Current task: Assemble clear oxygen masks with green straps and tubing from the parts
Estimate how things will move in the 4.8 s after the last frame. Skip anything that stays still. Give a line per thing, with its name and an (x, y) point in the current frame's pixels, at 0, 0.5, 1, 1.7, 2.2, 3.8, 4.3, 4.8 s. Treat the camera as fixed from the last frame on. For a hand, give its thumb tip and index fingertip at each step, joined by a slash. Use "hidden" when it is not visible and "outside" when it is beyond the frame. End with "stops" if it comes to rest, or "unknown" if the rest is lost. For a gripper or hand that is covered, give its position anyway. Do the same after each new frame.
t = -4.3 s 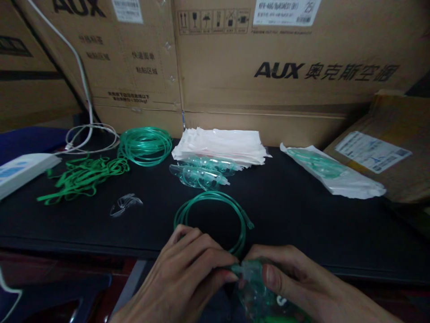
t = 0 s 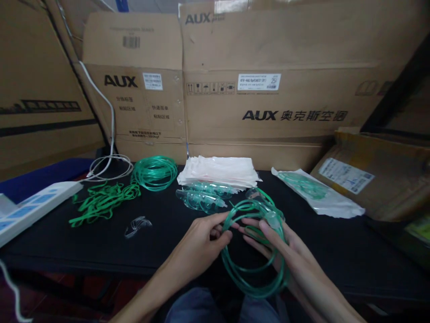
clear oxygen mask with green strap: (267, 215) (272, 205) (299, 186) (320, 190) (320, 191) (296, 140) (280, 151) (271, 162)
coiled green tubing: (253, 249) (261, 251) (281, 228) (291, 219) (292, 221) (267, 161) (264, 160) (260, 167)
left hand: (233, 233)/(239, 220) (241, 229)/(257, 209) (272, 221)/(278, 208) (270, 170)/(261, 174) (264, 174)/(258, 167) (260, 159)/(260, 161) (255, 156)/(256, 159) (254, 156)/(254, 158)
right hand: (260, 221)/(249, 215) (255, 213)/(251, 206) (278, 193)/(276, 191) (296, 198)/(304, 193) (295, 201)/(303, 194) (280, 139)/(285, 139) (276, 151)/(286, 145) (273, 161)/(273, 158)

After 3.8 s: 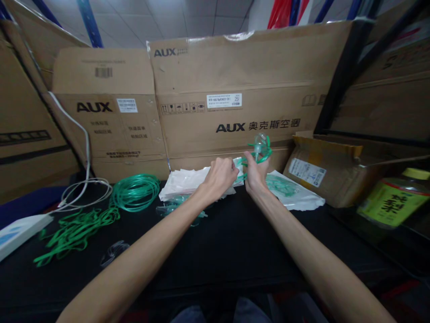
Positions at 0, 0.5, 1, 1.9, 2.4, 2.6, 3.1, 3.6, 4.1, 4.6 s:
clear oxygen mask with green strap: (261, 148) (248, 160) (241, 171) (233, 178) (226, 170) (228, 170) (233, 172) (225, 168) (228, 170) (231, 173)
coiled green tubing: (241, 169) (236, 169) (232, 176) (216, 168) (207, 163) (218, 156) (207, 167) (199, 163) (201, 162) (208, 164)
white and clear packaging pouch: (200, 179) (197, 179) (194, 181) (193, 181) (215, 167) (228, 161) (220, 171) (213, 166) (214, 166) (220, 169)
left hand: (233, 168)/(233, 170) (228, 166)/(230, 168) (227, 167)/(228, 167) (225, 169)/(226, 170) (253, 179)/(254, 182) (249, 166)/(244, 163) (219, 167)/(223, 167) (206, 167)/(207, 163) (210, 166)/(210, 163) (223, 171)/(224, 169)
right hand: (247, 149)/(253, 148) (243, 160)/(252, 154) (241, 169)/(243, 167) (227, 180)/(233, 182) unknown

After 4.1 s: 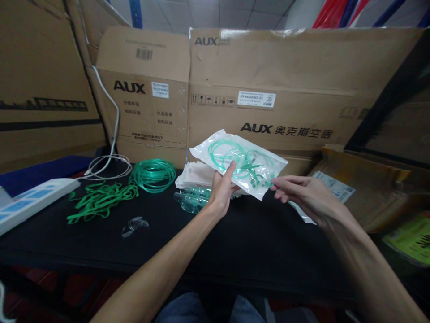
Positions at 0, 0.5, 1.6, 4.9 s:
clear oxygen mask with green strap: (254, 169) (257, 172) (311, 182) hidden
coiled green tubing: (227, 155) (235, 158) (285, 167) hidden
white and clear packaging pouch: (239, 162) (246, 166) (305, 178) (292, 193)
left hand: (237, 161)/(235, 158) (251, 168)/(249, 167) (276, 190)/(273, 190) outside
right hand: (270, 184)/(272, 184) (252, 176)/(257, 181) (326, 194)/(324, 188) unknown

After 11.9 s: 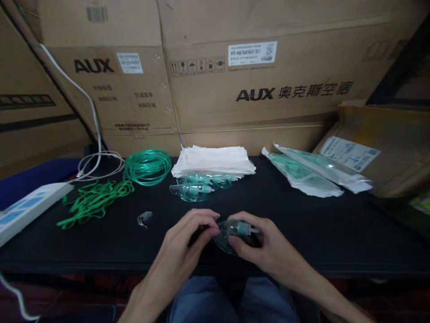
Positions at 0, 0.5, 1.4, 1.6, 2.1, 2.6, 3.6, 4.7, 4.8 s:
clear oxygen mask without strap: (232, 235) (232, 239) stops
small metal nose clip: (217, 225) (216, 232) (218, 237) (218, 237) (219, 239) (219, 240) stops
left hand: (211, 230)/(217, 232) (216, 241)/(223, 226) (218, 246)/(227, 224) (215, 241)/(228, 225) (217, 243)/(225, 231) (216, 241)/(227, 232) (216, 244)/(225, 235) stops
right hand: (229, 238)/(224, 236) (230, 243)/(225, 240) (228, 243)/(223, 240) (229, 244)/(224, 241) (229, 245)/(226, 246) (230, 249)/(223, 231) (226, 251)/(223, 238) (225, 246)/(224, 245) (224, 249)/(224, 247)

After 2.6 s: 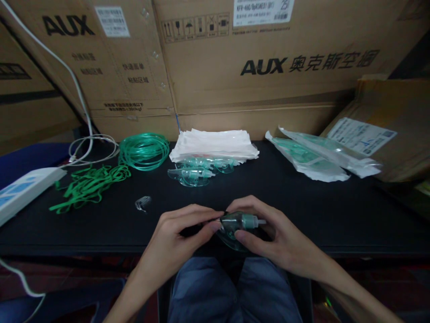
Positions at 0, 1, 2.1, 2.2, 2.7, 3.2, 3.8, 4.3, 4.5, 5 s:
clear oxygen mask without strap: (237, 228) (236, 226) (236, 226) (236, 226) (235, 227) (236, 228) (233, 216) (212, 195) (215, 202) (209, 206)
small metal nose clip: (221, 224) (220, 226) (222, 226) (221, 226) (221, 228) (221, 230) (219, 206) hidden hidden hidden
left hand: (218, 225)/(230, 216) (218, 227)/(227, 219) (217, 228)/(226, 218) (218, 228)/(226, 219) (218, 228)/(225, 221) (219, 228)/(223, 223) (220, 212)/(220, 231) (209, 186)/(212, 184) (213, 193)/(210, 186) (215, 202)/(217, 193)
right hand: (233, 233)/(225, 215) (229, 235)/(225, 222) (228, 230)/(226, 229) (227, 232)/(226, 230) (226, 237)/(224, 234) (229, 238)/(222, 227) (229, 232)/(224, 208) (211, 200)/(205, 191) (212, 207)/(219, 191) (208, 213)/(202, 198)

